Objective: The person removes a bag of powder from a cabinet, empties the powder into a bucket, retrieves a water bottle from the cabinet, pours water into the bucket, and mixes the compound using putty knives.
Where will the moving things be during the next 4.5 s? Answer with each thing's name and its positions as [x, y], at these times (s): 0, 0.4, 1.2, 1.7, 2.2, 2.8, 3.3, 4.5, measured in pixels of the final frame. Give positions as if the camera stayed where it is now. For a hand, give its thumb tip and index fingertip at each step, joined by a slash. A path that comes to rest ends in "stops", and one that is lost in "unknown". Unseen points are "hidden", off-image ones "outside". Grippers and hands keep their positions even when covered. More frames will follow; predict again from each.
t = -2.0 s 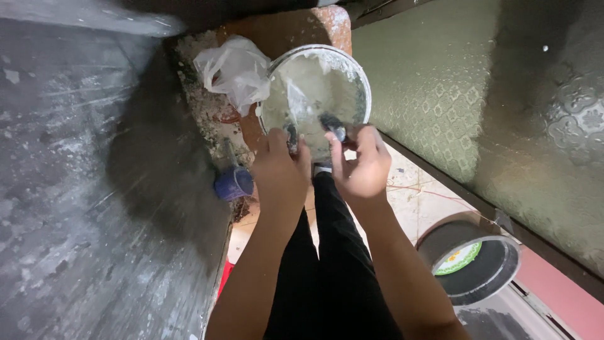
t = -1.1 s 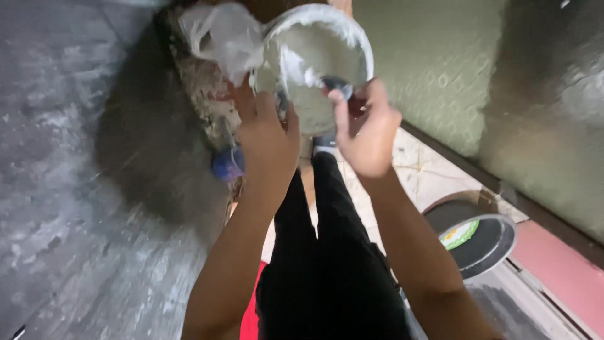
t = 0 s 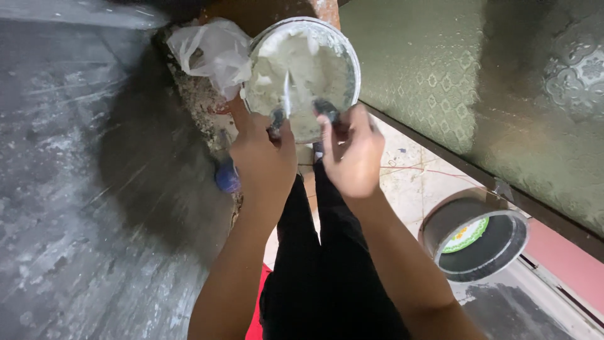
putty knife with black and yellow handle: [284, 102] [274, 94] [268, 98] [274, 105] [285, 120] [278, 117] [296, 117] [277, 115]
putty knife with black and red handle: [315, 104] [335, 91] [337, 100] [340, 89] [314, 84] [320, 83] [320, 96] [330, 75]
left hand: [286, 126]/[272, 128] [280, 120]/[265, 120] [272, 117]/[255, 118] [276, 124]/[232, 94] [289, 159]/[266, 164] [285, 153]/[263, 158] [302, 147]/[285, 146] [277, 157]/[250, 162]
right hand: [323, 118]/[341, 124] [338, 115]/[351, 117] [368, 114]/[387, 120] [369, 111]/[388, 111] [330, 102]/[349, 107] [339, 101]/[356, 106] [330, 109]/[350, 114] [357, 85]/[376, 92]

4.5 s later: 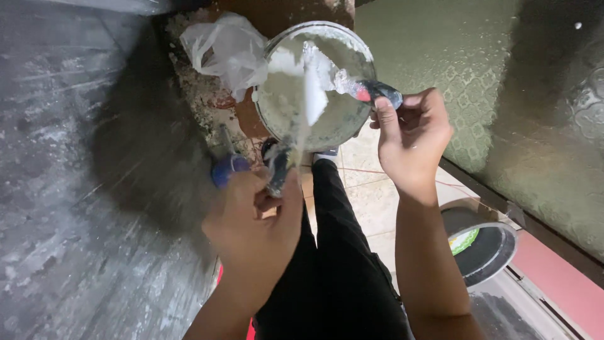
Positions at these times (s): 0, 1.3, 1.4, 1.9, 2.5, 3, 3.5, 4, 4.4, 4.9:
putty knife with black and yellow handle: [299, 129] [297, 100] [299, 100] [301, 121] [297, 122] [296, 133] [304, 139] [306, 133] [286, 130] [281, 116]
putty knife with black and red handle: [351, 87] [343, 147] [344, 141] [345, 130] [347, 121] [337, 132] [337, 109] [341, 99] [332, 117] [329, 124]
left hand: [296, 174]/[268, 178] [296, 141]/[278, 140] [300, 140]/[282, 139] [301, 145]/[285, 149] [293, 152]/[281, 157] [294, 159]/[278, 167] [299, 175]/[278, 180] [298, 176]/[276, 182] [294, 157]/[272, 168] [282, 144]/[265, 150]
right hand: [380, 100]/[399, 108] [384, 201]/[413, 211] [384, 194]/[408, 200] [366, 167]/[384, 160] [382, 161]/[400, 159] [356, 170]/[374, 169] [359, 130]/[373, 119] [363, 111]/[369, 97] [362, 136]/[368, 122] [363, 145]/[370, 131]

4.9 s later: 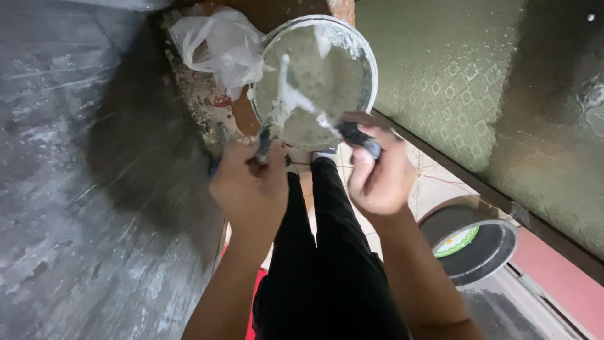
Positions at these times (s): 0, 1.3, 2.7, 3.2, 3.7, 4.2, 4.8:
putty knife with black and yellow handle: [277, 114] [287, 118] [303, 134] [299, 136] [315, 135] [306, 128] [296, 122]
putty knife with black and red handle: [327, 123] [342, 103] [339, 106] [334, 93] [358, 99] [344, 100] [347, 96]
left hand: [278, 144]/[261, 150] [272, 164]/[258, 163] [296, 181]/[283, 151] [299, 178]/[278, 162] [313, 173]/[297, 158] [307, 168]/[291, 151] [299, 160]/[279, 144]
right hand: [363, 144]/[371, 129] [364, 148]/[377, 137] [372, 129]/[350, 126] [352, 109]/[347, 130] [371, 118]/[362, 140] [355, 119]/[345, 133] [363, 120]/[353, 127]

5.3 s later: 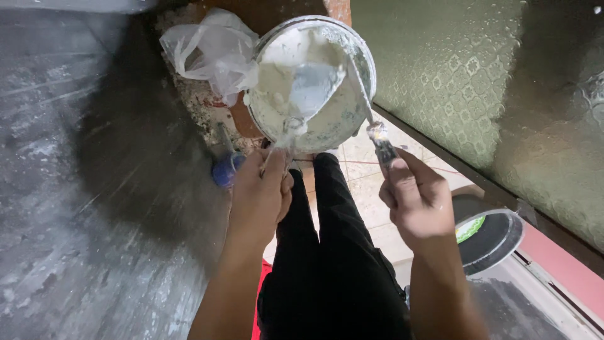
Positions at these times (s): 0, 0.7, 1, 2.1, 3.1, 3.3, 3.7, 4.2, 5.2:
putty knife with black and yellow handle: [294, 126] [309, 142] [316, 155] [289, 147] [310, 162] [307, 156] [302, 155] [295, 152] [316, 159]
putty knife with black and red handle: [376, 130] [333, 143] [340, 112] [342, 155] [348, 132] [346, 153] [378, 132] [333, 150] [360, 114]
left hand: [281, 153]/[285, 163] [301, 171]/[314, 189] [302, 184]/[316, 206] [287, 168]/[297, 186] [322, 199]/[302, 192] [317, 187]/[299, 183] [307, 192]/[289, 179] [305, 183]/[285, 171] [317, 198]/[295, 181]
right hand: [398, 161]/[377, 158] [346, 169]/[342, 161] [355, 133]/[352, 133] [370, 177]/[361, 196] [384, 171]/[346, 170] [390, 185]/[353, 195] [395, 161]/[381, 182] [348, 180]/[345, 164] [376, 140]/[373, 137]

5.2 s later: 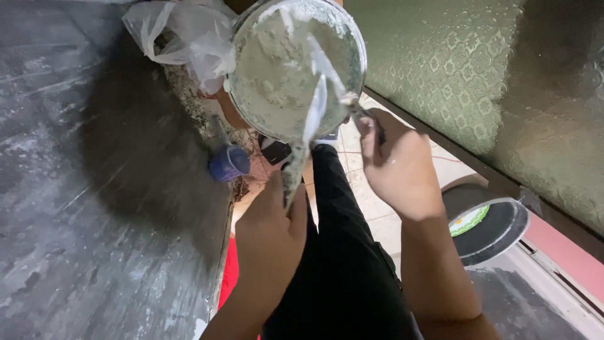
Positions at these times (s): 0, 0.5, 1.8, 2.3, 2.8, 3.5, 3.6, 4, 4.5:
putty knife with black and yellow handle: [302, 148] [310, 147] [268, 126] [274, 123] [260, 101] [265, 78] [264, 73] [262, 62] [266, 69]
putty knife with black and red handle: [348, 99] [343, 103] [319, 122] [331, 133] [355, 91] [332, 56] [329, 48] [324, 41] [321, 56]
left hand: [303, 191]/[280, 173] [309, 182]/[288, 166] [277, 160]/[249, 145] [279, 157]/[256, 145] [272, 141]/[230, 113] [261, 103]/[252, 95] [258, 92]/[251, 83] [268, 68]/[243, 39] [259, 114]/[241, 83]
right hand: [365, 126]/[364, 124] [358, 129]/[359, 134] [340, 146]/[338, 145] [361, 160]/[354, 149] [365, 115]/[379, 99] [318, 66]/[359, 53] [315, 58]/[353, 41] [326, 53]/[346, 14] [324, 76]/[327, 60]

